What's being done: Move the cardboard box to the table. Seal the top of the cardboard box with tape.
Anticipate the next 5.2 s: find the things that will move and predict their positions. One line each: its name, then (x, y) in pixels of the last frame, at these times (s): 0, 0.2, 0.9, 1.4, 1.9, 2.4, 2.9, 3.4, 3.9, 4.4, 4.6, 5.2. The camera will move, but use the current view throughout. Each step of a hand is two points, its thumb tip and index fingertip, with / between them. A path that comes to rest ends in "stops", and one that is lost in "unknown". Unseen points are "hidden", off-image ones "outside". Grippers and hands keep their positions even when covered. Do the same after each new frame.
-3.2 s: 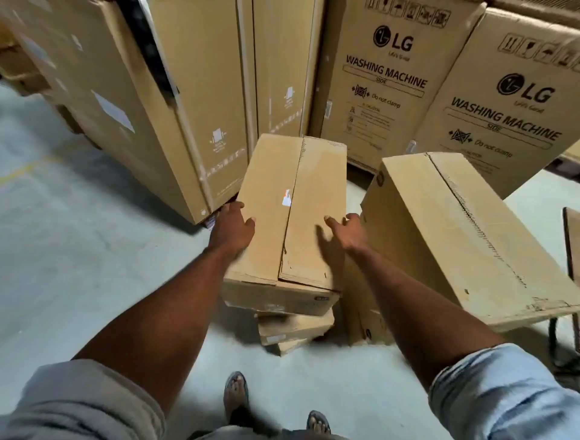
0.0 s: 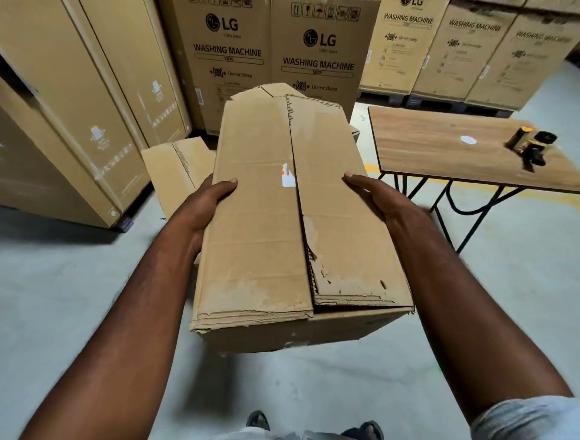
brown cardboard box with small white sticker: (295, 218) (355, 217) (504, 198) (502, 144) (503, 123) (511, 110) (499, 113) (508, 106) (490, 101) (479, 107) (478, 108) (472, 103)
left hand: (237, 183)/(239, 176) (293, 180)/(294, 174) (453, 158)/(444, 156) (464, 113)/(458, 112) (469, 102)/(468, 98) (481, 98)/(481, 96) (476, 99)/(471, 95) (489, 118)/(473, 110) (490, 115)/(472, 108) (488, 116)/(471, 108) (485, 117)/(469, 107) (445, 95)/(425, 93)

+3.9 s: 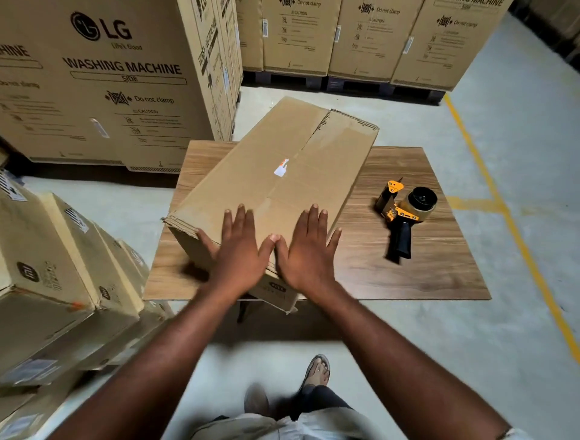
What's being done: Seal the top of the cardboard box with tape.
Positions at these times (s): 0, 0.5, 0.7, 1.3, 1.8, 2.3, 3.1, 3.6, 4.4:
brown cardboard box with small white sticker: (276, 195) (278, 193) (278, 194) (270, 184) (289, 178) (314, 185) (317, 188) (321, 190) (347, 193)
orange and black tape dispenser: (405, 211) (405, 211) (405, 211) (405, 211) (405, 211) (405, 211) (437, 212) (478, 175) (330, 99)
left hand: (271, 231)/(250, 208) (271, 229)/(250, 205) (270, 228)/(249, 203) (213, 173)/(197, 158) (238, 151)/(227, 132) (268, 153)/(257, 133) (267, 167)/(260, 139) (271, 171)/(264, 140) (317, 121)/(314, 122)
right hand: (281, 233)/(308, 210) (320, 152)/(351, 134) (331, 134)/(359, 117) (352, 153)/(379, 152) (375, 179)/(405, 185) (434, 175)/(433, 194) (419, 224)/(419, 234) (459, 188)/(463, 189) (347, 143)/(355, 141)

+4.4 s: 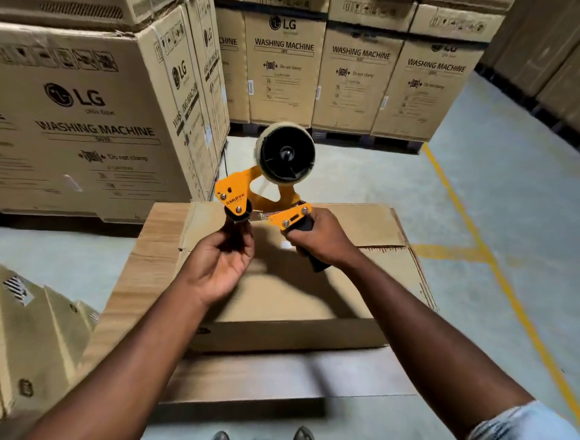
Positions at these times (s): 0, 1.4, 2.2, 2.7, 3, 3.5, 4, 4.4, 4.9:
orange and black tape dispenser: (272, 186) (199, 219) (206, 224) (204, 224) (254, 227) (278, 232) (353, 237) (355, 235) (342, 226)
left hand: (240, 227)/(249, 216) (163, 236)/(168, 241) (183, 246)/(196, 258) (191, 245)/(184, 235) (192, 245)/(187, 234) (249, 266)/(241, 235) (250, 264)/(239, 237) (306, 268)/(294, 240) (309, 269)/(309, 244)
right hand: (289, 234)/(294, 236) (261, 236)/(263, 229) (260, 238)/(264, 231) (257, 245)/(267, 246) (296, 245)/(314, 241) (309, 246)/(327, 245) (360, 249)/(376, 246) (362, 249)/(375, 247) (361, 245)/(371, 248)

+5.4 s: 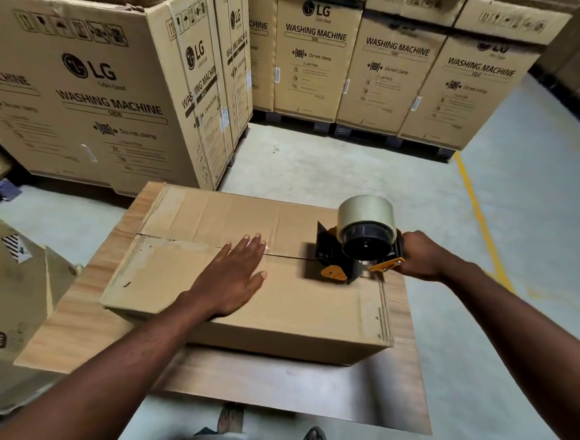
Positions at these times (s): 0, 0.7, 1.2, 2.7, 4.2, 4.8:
orange and black tape dispenser: (361, 243) (388, 245) (420, 251) (423, 320) (403, 327) (403, 327)
left hand: (264, 273)/(265, 240) (332, 283)/(320, 249) (389, 293)/(367, 253) (387, 295)/(363, 255) (339, 286)/(344, 256) (223, 262)/(235, 237)
right hand: (380, 262)/(393, 267) (406, 270)/(410, 274) (436, 281)/(448, 286) (400, 342)/(415, 351) (344, 264)/(364, 245) (236, 269)/(257, 242)

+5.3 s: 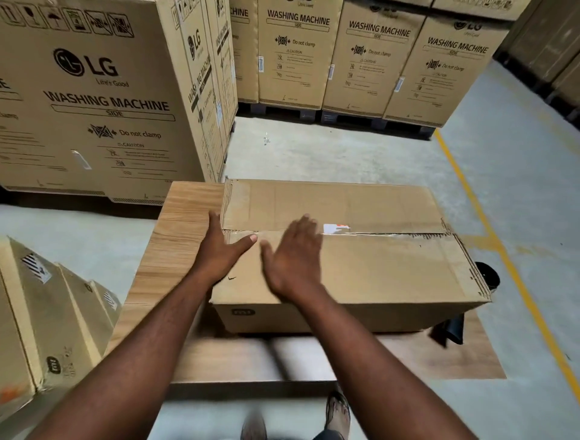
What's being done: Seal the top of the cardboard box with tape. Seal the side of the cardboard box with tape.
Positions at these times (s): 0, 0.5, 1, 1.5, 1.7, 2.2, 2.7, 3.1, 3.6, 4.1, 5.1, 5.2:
brown cardboard box with small white sticker: (343, 254) (346, 253) (339, 255) (279, 210) (295, 203) (329, 223) (338, 221) (339, 220) (345, 224) (357, 233) (342, 231) (342, 231)
orange and black tape dispenser: (476, 292) (476, 292) (476, 292) (476, 292) (476, 292) (476, 292) (476, 292) (466, 286) (466, 283) (491, 206) (351, 264) (337, 267)
left hand: (257, 235)/(221, 210) (238, 222)/(238, 220) (229, 191)/(228, 179) (186, 217)/(168, 211) (228, 242)/(210, 233) (290, 290)/(275, 257) (344, 297)/(339, 262) (352, 297)/(335, 262) (357, 301)/(337, 265) (361, 254)/(365, 254) (294, 298)/(308, 298) (289, 302)/(301, 304)
right hand: (268, 239)/(300, 219) (266, 238)/(297, 218) (207, 275)/(232, 228) (236, 282)/(221, 242) (303, 293)/(285, 254) (353, 297)/(353, 280) (394, 291)/(389, 285) (447, 302)/(455, 311) (438, 291)/(448, 301) (452, 239)/(455, 244) (371, 294)/(370, 286) (362, 298)/(372, 296)

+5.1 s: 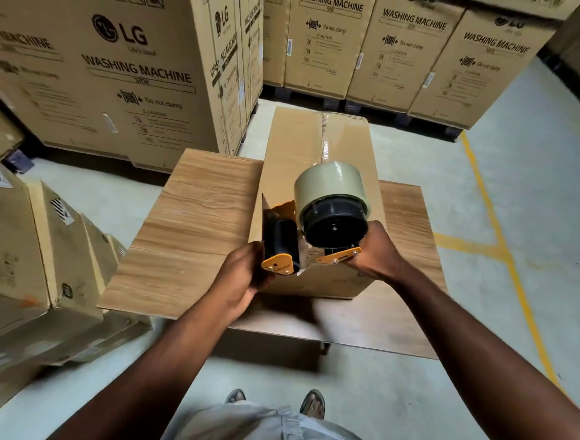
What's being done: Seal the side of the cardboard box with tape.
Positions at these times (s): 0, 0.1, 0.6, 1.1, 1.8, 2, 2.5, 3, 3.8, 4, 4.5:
brown cardboard box with small white sticker: (319, 198) (319, 198) (319, 198) (318, 198) (320, 198) (321, 199) (328, 200) (339, 202) (338, 207) stops
orange and black tape dispenser: (319, 225) (308, 227) (303, 228) (301, 229) (296, 234) (333, 240) (374, 248) (416, 253) (414, 248) (429, 251) (421, 260)
left hand: (264, 247)/(275, 247) (260, 250)/(270, 253) (238, 246)/(242, 253) (246, 255)/(253, 266) (250, 247)/(255, 234) (258, 240)/(253, 237) (321, 276)/(326, 244) (334, 283)/(332, 243) (371, 284)/(372, 250) (374, 284)/(376, 250) (374, 287)/(375, 249)
right hand: (329, 250)/(333, 246) (323, 254)/(335, 256) (330, 249)/(339, 250) (335, 249)/(347, 251) (326, 256)/(342, 258) (361, 261)/(378, 264) (396, 267)/(391, 268) (436, 274)/(429, 270) (434, 274)/(429, 272) (452, 276)/(449, 275) (448, 284)/(463, 288)

